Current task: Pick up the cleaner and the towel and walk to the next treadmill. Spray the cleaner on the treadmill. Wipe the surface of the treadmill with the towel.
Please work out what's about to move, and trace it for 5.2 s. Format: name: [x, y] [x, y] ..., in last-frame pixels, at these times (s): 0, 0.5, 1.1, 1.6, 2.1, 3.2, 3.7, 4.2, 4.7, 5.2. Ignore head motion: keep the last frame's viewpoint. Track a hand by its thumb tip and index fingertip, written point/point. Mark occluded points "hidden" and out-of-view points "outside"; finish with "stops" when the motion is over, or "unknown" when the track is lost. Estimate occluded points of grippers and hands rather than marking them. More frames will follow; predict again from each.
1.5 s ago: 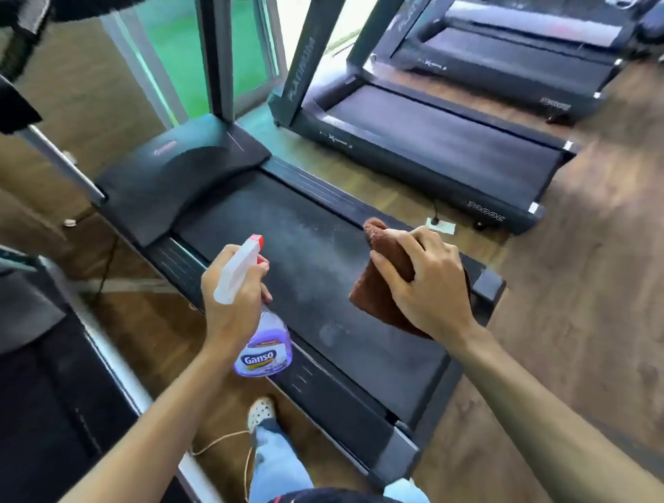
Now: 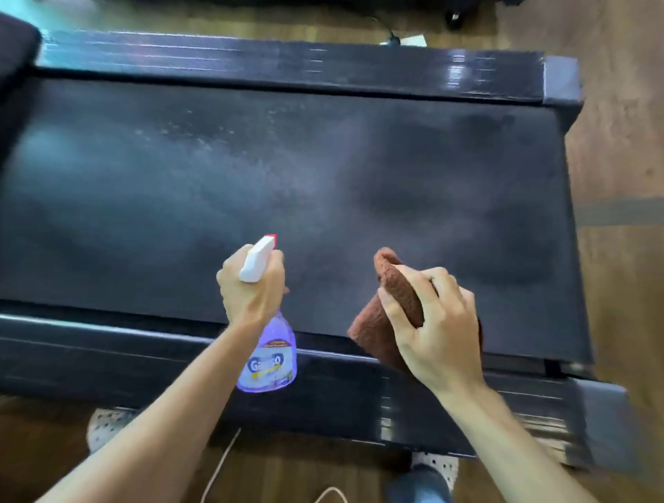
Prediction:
purple Ganso spray bottle: [269, 340] [105, 322] outside outside outside stops
brown folded towel: [397, 316] [206, 284] [42, 256] outside outside [117, 262] [117, 248] [120, 245] [95, 255] [95, 257]

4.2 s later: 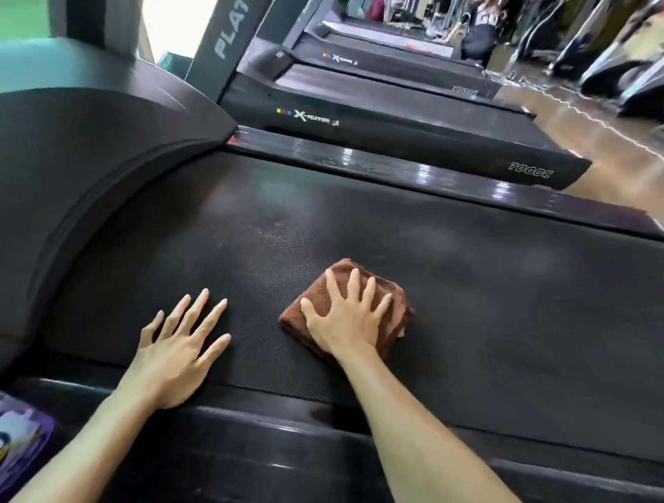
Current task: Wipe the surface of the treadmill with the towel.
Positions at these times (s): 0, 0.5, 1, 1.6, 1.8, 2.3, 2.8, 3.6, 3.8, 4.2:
brown folded towel: [347, 309] [318, 317] [321, 320] [344, 359] [387, 318] [383, 302] [384, 296] [337, 331] [389, 292] [361, 328]
right hand: [302, 301]/[329, 270] [271, 317]/[295, 277] [277, 322]/[298, 281] [300, 362]/[326, 312] [348, 295]/[382, 277] [341, 281]/[374, 266] [345, 274]/[374, 263] [293, 325]/[302, 290] [358, 271]/[379, 260] [322, 317]/[334, 289]

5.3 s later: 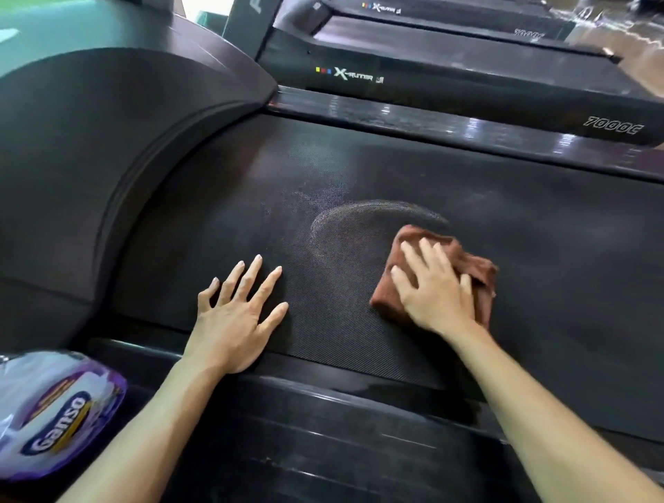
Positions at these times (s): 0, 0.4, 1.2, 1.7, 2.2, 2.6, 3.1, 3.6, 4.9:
brown folded towel: [436, 280] [365, 273] [368, 303] [349, 280] [360, 245] [339, 257] [343, 260] [341, 262] [245, 229]
left hand: [282, 302]/[280, 263] [282, 303]/[279, 263] [281, 303]/[279, 264] [276, 287]/[275, 258] [384, 252]/[382, 221] [368, 265]/[359, 232] [371, 265]/[361, 232] [371, 269]/[356, 237] [273, 228]/[251, 204]
right hand: [398, 269]/[408, 243] [323, 272]/[324, 240] [323, 294]/[326, 259] [348, 246]/[344, 225] [428, 270]/[428, 244] [427, 271]/[427, 246] [426, 270]/[429, 243] [425, 270]/[428, 243] [371, 269]/[387, 241]

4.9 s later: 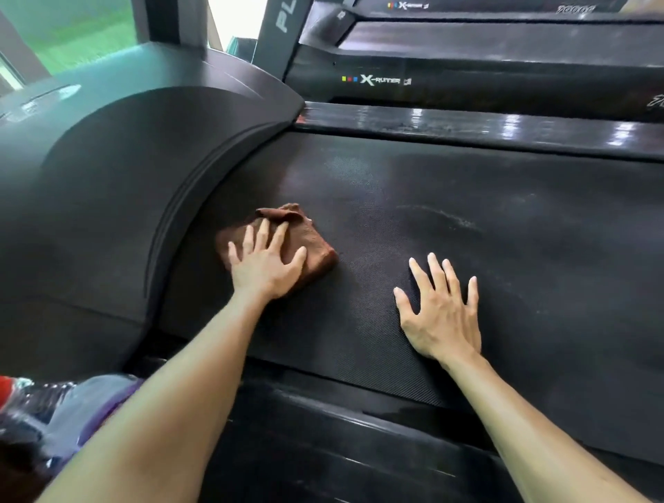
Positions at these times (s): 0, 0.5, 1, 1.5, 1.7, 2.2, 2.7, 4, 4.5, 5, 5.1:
brown folded towel: [276, 249] [277, 275] [292, 298] [347, 301] [341, 308] [350, 306] [384, 313] [500, 260] [483, 264] [458, 274] [464, 247]
left hand: [302, 248]/[280, 224] [307, 267]/[274, 247] [329, 295]/[293, 270] [378, 317]/[365, 271] [300, 281]/[311, 257] [278, 281]/[283, 249] [292, 283]/[295, 252] stops
right hand: [400, 286]/[416, 256] [400, 287]/[416, 256] [401, 287]/[415, 257] [414, 286]/[418, 249] [379, 278]/[364, 260] [297, 316]/[311, 272] [331, 315]/[353, 272] [457, 234]/[485, 224] [442, 247]/[462, 231] [414, 263]/[430, 238] [423, 231]/[444, 217]

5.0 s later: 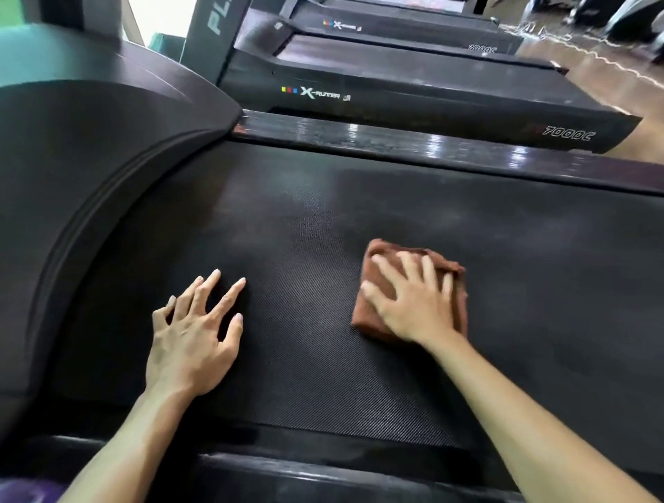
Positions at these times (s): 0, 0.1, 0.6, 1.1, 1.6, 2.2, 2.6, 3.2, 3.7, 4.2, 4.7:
brown folded towel: [411, 292] [414, 264] [424, 291] [430, 328] [496, 352] [514, 332] [485, 328] [503, 317] [502, 308] [496, 299] [506, 309]
left hand: [236, 315]/[239, 278] [237, 315]/[239, 278] [236, 315]/[240, 279] [238, 315]/[240, 280] [295, 343]/[287, 297] stops
right hand: [368, 283]/[381, 256] [375, 249]/[393, 233] [380, 275]/[402, 253] [382, 316]/[402, 282] [447, 338]/[467, 303] [461, 316]/[482, 287] [438, 324]/[443, 283] [453, 308]/[469, 276] [454, 298]/[469, 267] [450, 277]/[477, 259] [462, 283]/[495, 271]

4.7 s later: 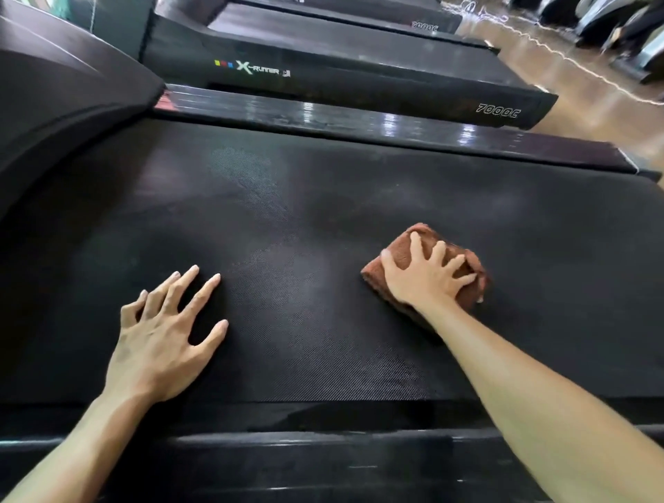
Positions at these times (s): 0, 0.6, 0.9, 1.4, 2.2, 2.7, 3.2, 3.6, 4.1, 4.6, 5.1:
brown folded towel: [426, 273] [402, 253] [334, 296] [316, 302] [263, 305] [184, 241] [205, 228] [240, 280] [251, 297] [254, 305] [333, 298]
left hand: [221, 319]/[216, 275] [221, 319]/[215, 275] [221, 320]/[215, 275] [220, 318]/[213, 271] [210, 300]/[206, 269] [225, 244]/[209, 214] [242, 231]/[225, 205] [286, 284]/[269, 247] [293, 308]/[284, 264] [234, 312]/[227, 263] [325, 295]/[317, 255]
right hand: [386, 252]/[418, 239] [362, 232]/[391, 220] [283, 300]/[299, 256] [263, 308]/[279, 262] [276, 262]/[283, 236] [325, 263]/[334, 237] [327, 263]/[336, 239] [327, 264]/[336, 238] [335, 263]/[337, 238] [247, 287]/[243, 255] [334, 280]/[337, 251]

